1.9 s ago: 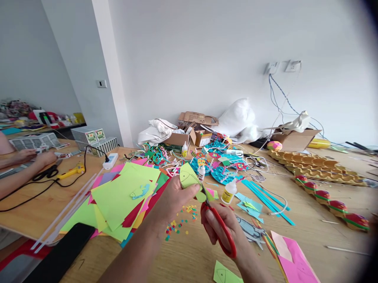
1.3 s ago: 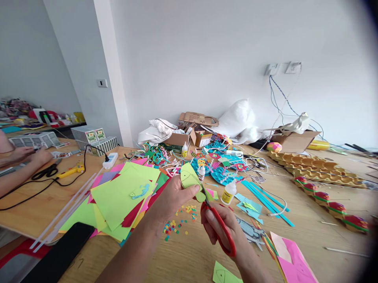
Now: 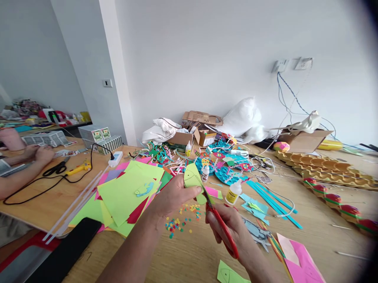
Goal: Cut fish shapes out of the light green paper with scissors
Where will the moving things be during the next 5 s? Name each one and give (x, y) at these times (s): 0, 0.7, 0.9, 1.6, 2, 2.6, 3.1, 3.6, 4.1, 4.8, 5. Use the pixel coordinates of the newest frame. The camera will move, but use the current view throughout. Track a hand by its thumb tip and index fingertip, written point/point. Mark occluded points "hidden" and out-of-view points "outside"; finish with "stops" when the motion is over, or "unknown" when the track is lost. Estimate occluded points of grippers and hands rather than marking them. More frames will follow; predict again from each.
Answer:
light green paper piece with fish outline: (194, 181) (194, 181) (194, 182) (195, 180) (196, 182) (195, 182) (202, 187) stops
left hand: (201, 189)/(200, 191) (201, 190)/(202, 188) (201, 190)/(202, 188) (201, 188)/(200, 191) (203, 190)/(199, 196) (204, 187)/(200, 194) (208, 185)/(206, 189) (210, 186)/(206, 189) (210, 186)/(207, 193) (208, 187)/(205, 189) (206, 187)/(205, 189)
right hand: (203, 210)/(210, 227) (203, 211)/(211, 230) (202, 212)/(210, 229) (203, 210)/(209, 226) (202, 211)/(207, 226) (204, 209)/(208, 226) (211, 207)/(207, 225) stops

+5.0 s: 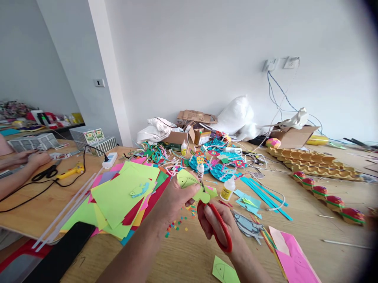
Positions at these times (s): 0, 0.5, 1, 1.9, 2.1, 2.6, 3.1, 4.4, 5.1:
left hand: (199, 185)/(197, 187) (197, 186)/(194, 188) (194, 186)/(193, 187) (195, 188)/(192, 191) (195, 188)/(192, 191) (195, 188)/(191, 191) (195, 188)/(192, 191) (201, 187)/(199, 195) (198, 188)/(192, 192)

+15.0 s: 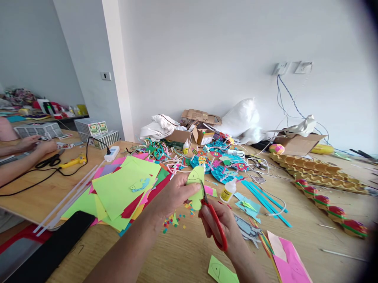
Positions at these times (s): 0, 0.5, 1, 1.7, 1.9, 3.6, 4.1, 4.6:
light green paper piece with fish outline: (196, 185) (197, 187) (197, 187) (196, 190) (196, 190) (191, 192) (190, 190) hidden

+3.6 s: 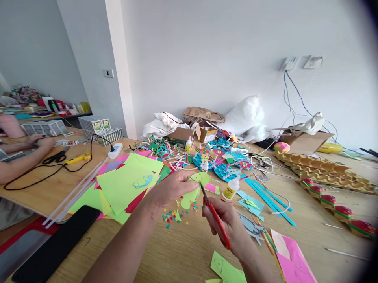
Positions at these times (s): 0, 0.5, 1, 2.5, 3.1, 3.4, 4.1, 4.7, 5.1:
light green paper piece with fish outline: (195, 189) (194, 187) hidden (204, 191) (203, 190) (202, 191) (200, 191) stops
right hand: (200, 205)/(209, 220) (199, 204)/(208, 219) (203, 201)/(204, 218) (206, 200)/(205, 220) (206, 201)/(205, 219) (205, 200)/(203, 217) (203, 200)/(202, 216) (203, 201)/(203, 217) (201, 200)/(205, 218)

